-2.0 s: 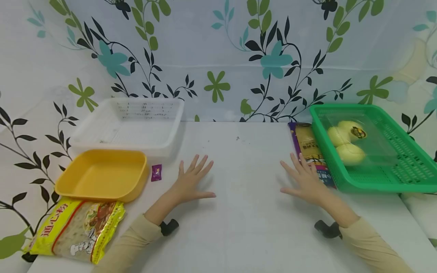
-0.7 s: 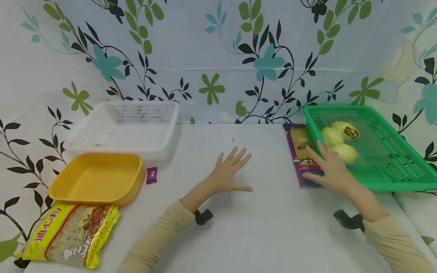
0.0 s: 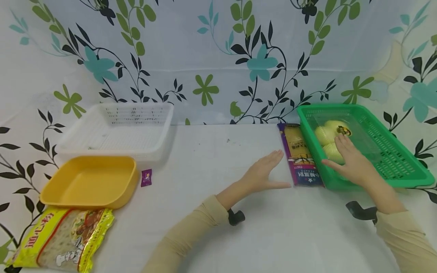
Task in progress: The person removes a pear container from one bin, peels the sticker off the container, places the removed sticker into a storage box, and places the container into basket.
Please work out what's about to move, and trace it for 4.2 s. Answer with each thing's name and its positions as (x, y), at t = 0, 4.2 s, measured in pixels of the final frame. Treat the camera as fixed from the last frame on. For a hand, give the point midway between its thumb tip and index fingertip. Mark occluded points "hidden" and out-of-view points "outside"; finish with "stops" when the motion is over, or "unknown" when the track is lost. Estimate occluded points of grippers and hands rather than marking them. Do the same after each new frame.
left hand: (283, 168) (330, 166)
right hand: (326, 149) (363, 153)

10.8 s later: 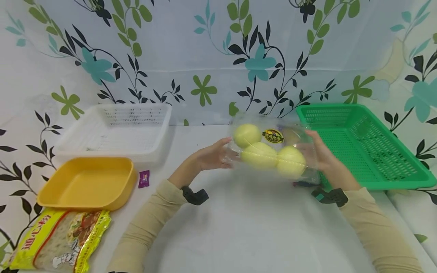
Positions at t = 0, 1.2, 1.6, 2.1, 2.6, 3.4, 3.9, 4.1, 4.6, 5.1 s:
clear plastic container of pears: (272, 149) (230, 159) (226, 165) (228, 171) stops
oval sticker with white backing: (273, 136) (230, 151) (227, 157) (227, 163) (227, 165) (226, 164) stops
left hand: (229, 143) (194, 162) (191, 170) (193, 178) (191, 180) (189, 175) stops
right hand: (293, 138) (257, 147) (253, 153) (253, 160) (252, 164) (260, 149) (238, 144) (229, 151) (223, 159) (219, 165)

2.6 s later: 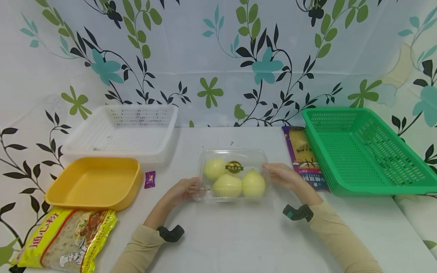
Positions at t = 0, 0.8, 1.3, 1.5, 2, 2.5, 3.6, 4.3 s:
right hand: (259, 166) (266, 151) (246, 146) (236, 153) (230, 160) (226, 167) (230, 167) (230, 163)

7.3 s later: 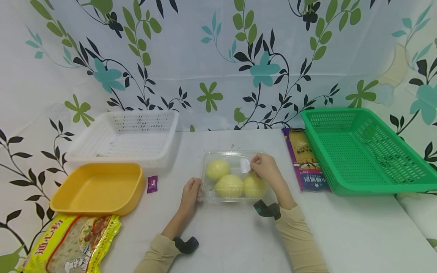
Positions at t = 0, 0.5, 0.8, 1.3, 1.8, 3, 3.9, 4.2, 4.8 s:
oval sticker with white backing: (246, 165) (248, 165) (249, 164) (251, 165) (250, 163) (228, 159) (209, 159) (203, 161) (186, 162)
left hand: (198, 182) (198, 182) (198, 182) (198, 183) (197, 182) (183, 184) (113, 187) (103, 190) (92, 199)
right hand: (248, 164) (250, 163) (251, 163) (255, 162) (253, 159) (229, 157) (211, 159) (205, 161) (189, 161)

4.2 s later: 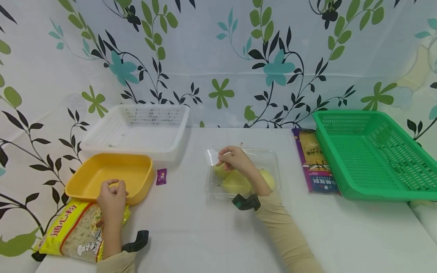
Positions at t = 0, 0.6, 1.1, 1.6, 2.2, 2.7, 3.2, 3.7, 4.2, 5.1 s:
oval sticker with white backing: (213, 157) (197, 157) (182, 154) (161, 156) (140, 163) (131, 173) (131, 177) (136, 178) (136, 189) (136, 189)
left hand: (116, 180) (105, 188) (104, 191) (106, 193) (106, 193) (107, 193) (107, 194) (107, 193) (107, 194) (122, 180)
right hand: (215, 157) (200, 156) (187, 153) (166, 154) (146, 161) (137, 170) (136, 175) (138, 175) (140, 174) (161, 160)

